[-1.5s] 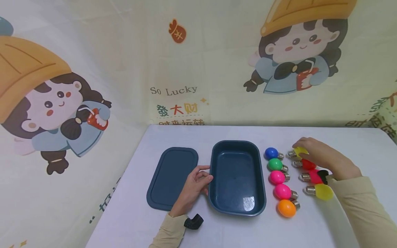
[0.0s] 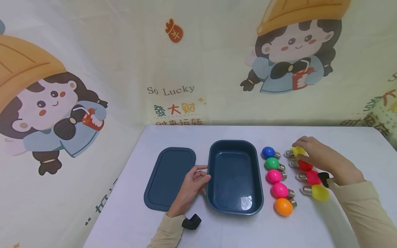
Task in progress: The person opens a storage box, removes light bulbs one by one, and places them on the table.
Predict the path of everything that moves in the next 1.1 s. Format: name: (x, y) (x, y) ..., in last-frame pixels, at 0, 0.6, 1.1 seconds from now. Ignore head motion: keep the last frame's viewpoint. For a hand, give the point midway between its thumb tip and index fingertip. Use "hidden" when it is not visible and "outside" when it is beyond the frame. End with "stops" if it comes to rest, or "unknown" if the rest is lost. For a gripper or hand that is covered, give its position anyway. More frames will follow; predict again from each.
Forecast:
right hand: (296, 157) (294, 159) (287, 159)

